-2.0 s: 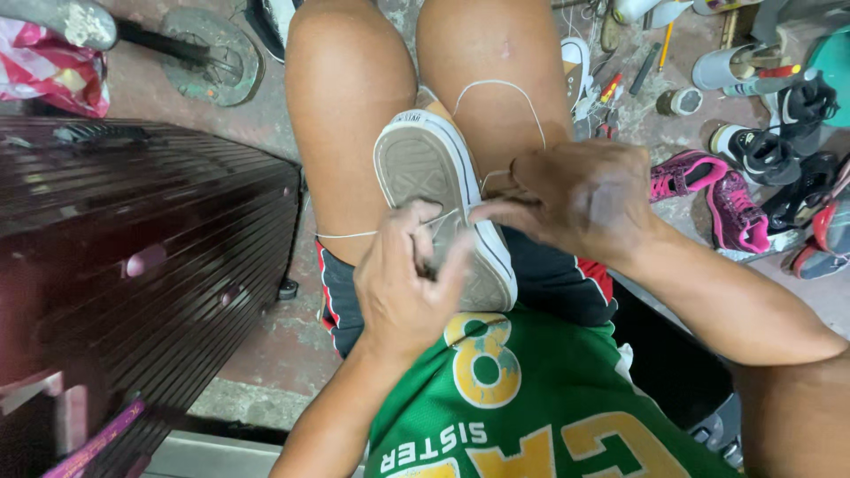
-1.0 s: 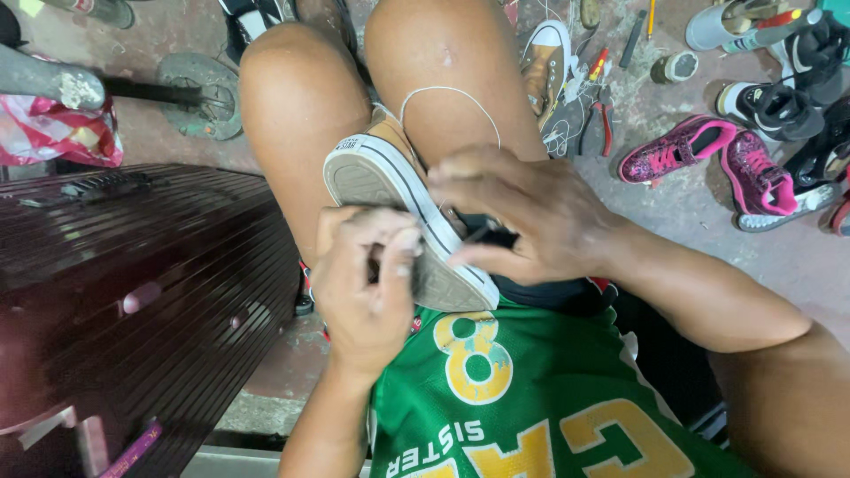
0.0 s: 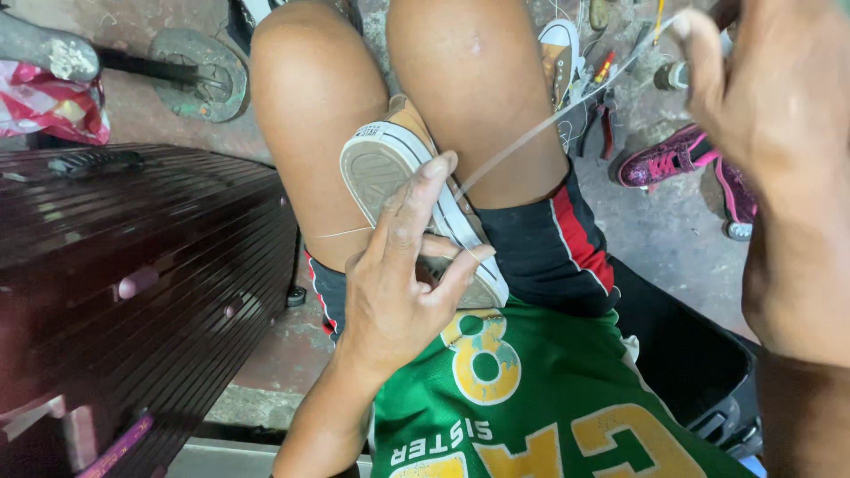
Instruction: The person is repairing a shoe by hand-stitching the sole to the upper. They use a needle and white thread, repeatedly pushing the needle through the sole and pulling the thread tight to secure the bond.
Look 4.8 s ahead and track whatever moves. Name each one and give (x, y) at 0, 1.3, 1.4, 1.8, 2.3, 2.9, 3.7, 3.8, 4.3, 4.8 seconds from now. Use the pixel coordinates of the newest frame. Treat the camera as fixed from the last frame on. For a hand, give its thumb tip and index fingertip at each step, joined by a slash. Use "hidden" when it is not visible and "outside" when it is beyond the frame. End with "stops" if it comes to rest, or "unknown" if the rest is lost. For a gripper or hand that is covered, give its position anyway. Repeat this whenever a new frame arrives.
stitching awl with brass-colored handle: hidden (478, 223) (478, 222) (483, 219) (575, 192) (689, 158) (508, 206) (550, 184) (518, 199) (487, 214)
white thread: (511, 149) (400, 242) (375, 242) (370, 230) (385, 224) (481, 209) (399, 209) (399, 222) (469, 214) (419, 220)
left hand: (484, 255)/(427, 163) (383, 269)/(354, 280) (304, 271)/(277, 316) (266, 254)/(253, 298) (402, 254)/(344, 212) (416, 243)/(368, 272) (332, 196)/(320, 241) (303, 225)/(321, 257) (394, 231)/(375, 211) (418, 228)/(380, 223)
right hand: (670, 52)/(694, 40) (433, 241)/(433, 197) (431, 241)/(430, 201) (434, 246)/(438, 198) (524, 225)/(512, 129) (650, 166)/(624, 162) (476, 221)/(503, 201) (487, 201)/(491, 179) (571, 207)/(554, 180) (476, 228)/(473, 177)

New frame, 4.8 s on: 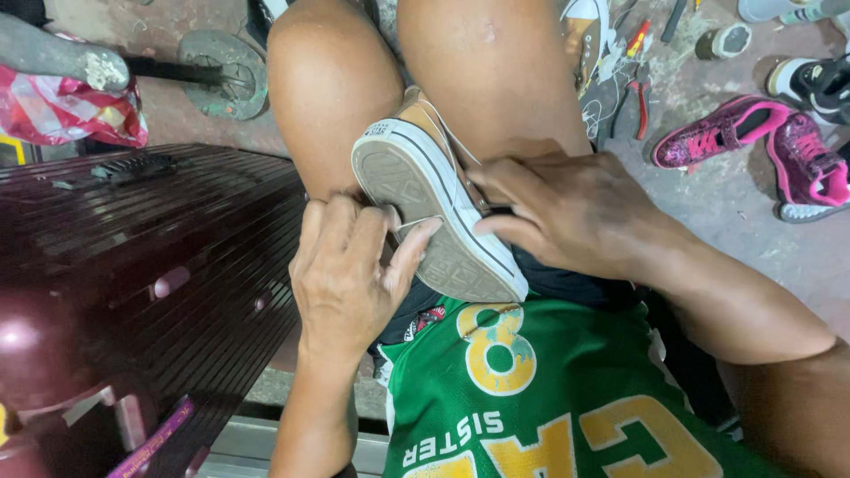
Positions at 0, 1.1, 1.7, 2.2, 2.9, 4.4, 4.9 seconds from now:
stitching awl with brass-colored handle: (499, 210) (598, 179) (538, 143) (665, 97) (525, 220) (488, 182) hidden
white thread: (428, 219) (486, 204) (455, 213) (458, 220) (413, 221) stops
left hand: (429, 226)/(390, 222) (435, 230)/(384, 231) (450, 213)/(377, 226) (287, 216)/(275, 228) (449, 223)/(366, 161) (429, 232)/(346, 141) (436, 227)/(351, 142)
right hand: (489, 224)/(484, 172) (546, 192)/(555, 195) (508, 168)/(524, 191) (678, 62)/(632, 65) (505, 221)/(478, 195) (446, 205)/(485, 197) (461, 211)/(473, 192)

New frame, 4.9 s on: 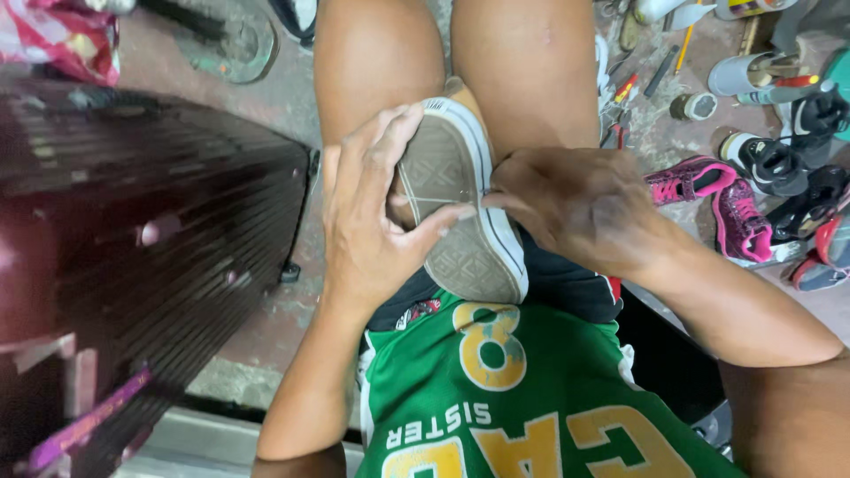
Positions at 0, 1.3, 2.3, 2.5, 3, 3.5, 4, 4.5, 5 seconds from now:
stitching awl with brass-colored handle: hidden (522, 224) (530, 189) (526, 187) (517, 195) (507, 199) (505, 202) (495, 207) (526, 208)
white thread: (436, 200) (436, 200) (436, 200) (436, 200) (436, 200) (406, 236) (446, 219) stops
left hand: (465, 214)/(412, 110) (483, 226)/(418, 111) (458, 228)/(400, 116) (457, 228)/(396, 115) (448, 237)/(372, 161) (301, 264)/(317, 267) (425, 216)/(432, 191) (433, 220)/(425, 203) (428, 215)/(420, 198)
right hand: (492, 202)/(506, 185) (520, 232)/(505, 199) (502, 194)/(489, 192) (501, 196)/(486, 194) (483, 202)/(496, 192) (506, 202)/(492, 186) (502, 204)/(499, 194) (490, 207)/(496, 199) (476, 205)/(511, 196)

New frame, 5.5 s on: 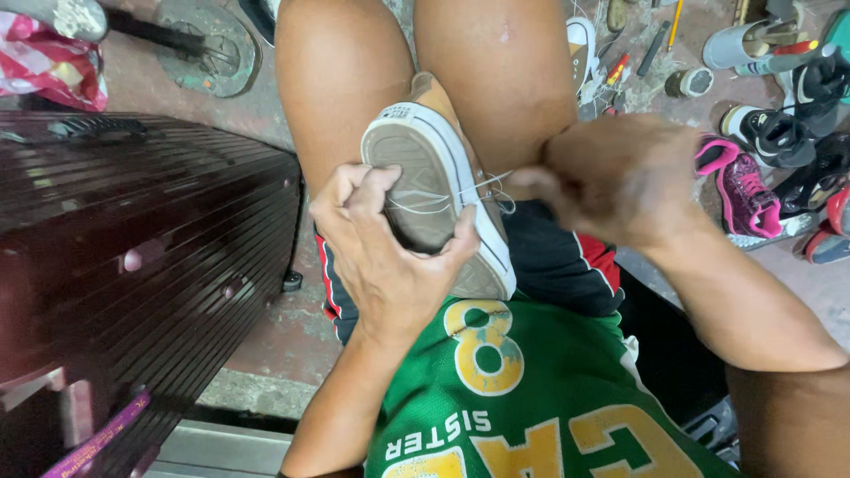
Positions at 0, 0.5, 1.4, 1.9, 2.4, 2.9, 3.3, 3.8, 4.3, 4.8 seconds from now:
stitching awl with brass-colored handle: (542, 206) (576, 205) (540, 232) (520, 237) (527, 245) (511, 231) (499, 220) (486, 208) (484, 209) (491, 200)
white thread: (452, 197) (493, 196) (466, 221) (433, 226) (456, 231) (516, 94) (430, 214) (407, 226) (416, 217) (376, 218)
left hand: (468, 209)/(389, 164) (516, 244)/(497, 212) (391, 232)/(378, 165) (416, 233)/(394, 164) (495, 253)/(466, 162) (500, 254)/(420, 159) (436, 251)/(389, 186) (378, 255)/(376, 261) (426, 240)/(394, 234) (285, 241)/(272, 270)
right hand: (514, 182)/(574, 178) (542, 219)/(597, 206) (522, 241)/(521, 226) (495, 258)/(494, 202) (489, 258)/(495, 218) (697, 73)/(695, 45) (519, 227)/(496, 188) (436, 248)/(447, 176) (438, 231)/(437, 172) (439, 225)/(455, 161)

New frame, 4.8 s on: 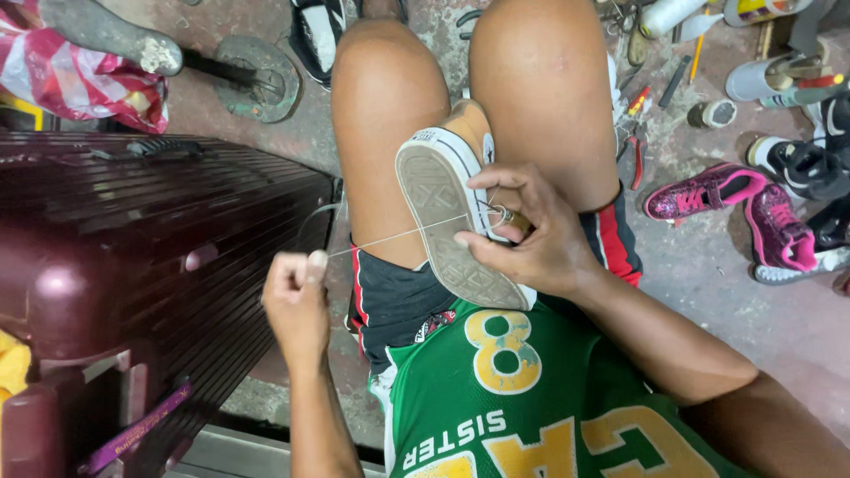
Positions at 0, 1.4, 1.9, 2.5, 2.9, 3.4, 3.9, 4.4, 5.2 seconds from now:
stitching awl with brass-colored handle: (510, 218) (549, 231) (584, 222) (506, 213) (544, 212) (562, 234) (492, 228) (505, 226) (527, 221)
white thread: (402, 234) (473, 230) (460, 228) (468, 213) (465, 222) (453, 222) (451, 228) (452, 227) (460, 227)
left hand: (319, 252)/(306, 278) (429, 213)/(411, 250) (377, 219)/(389, 245) (448, 237)/(429, 215) (447, 232)/(426, 216) (444, 232)/(417, 221) (443, 232)/(416, 218) (433, 236)/(406, 230) (447, 232)/(417, 227)
right hand: (461, 240)/(478, 182) (526, 241)/(523, 231) (551, 244)/(546, 214) (500, 211)/(479, 173) (518, 222)/(523, 209) (532, 246)/(526, 232) (485, 236)/(491, 216) (481, 243)/(480, 210) (510, 246)/(500, 231)

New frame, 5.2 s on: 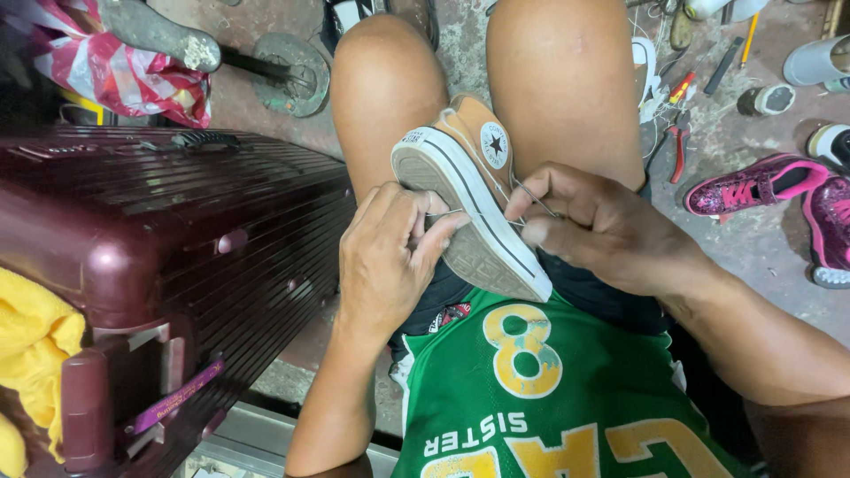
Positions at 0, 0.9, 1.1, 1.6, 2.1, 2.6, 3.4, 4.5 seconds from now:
tan high-top sneaker with white-edged sole: (470, 199) (486, 186) (481, 193) (481, 193) (476, 196) (472, 197) (481, 208) (487, 210)
stitching awl with brass-colored handle: (547, 210) (573, 126) (576, 116) (577, 216) (539, 211) (542, 203) (547, 189) (576, 174)
white thread: (478, 215) (507, 205) (492, 207) (443, 211) (458, 100) stops
left hand: (464, 219)/(434, 213) (479, 202)/(424, 205) (449, 210)/(416, 212) (430, 220)/(389, 174) (477, 207)/(414, 116) (473, 206)/(413, 120) (493, 203)/(425, 111) (512, 208)/(440, 111)
right hand: (529, 235)/(520, 220) (532, 148)/(544, 172) (570, 135)/(569, 167) (551, 218)/(529, 185) (531, 213)/(499, 185) (530, 223)/(495, 181) (558, 195)/(523, 175) (555, 183)/(541, 179)

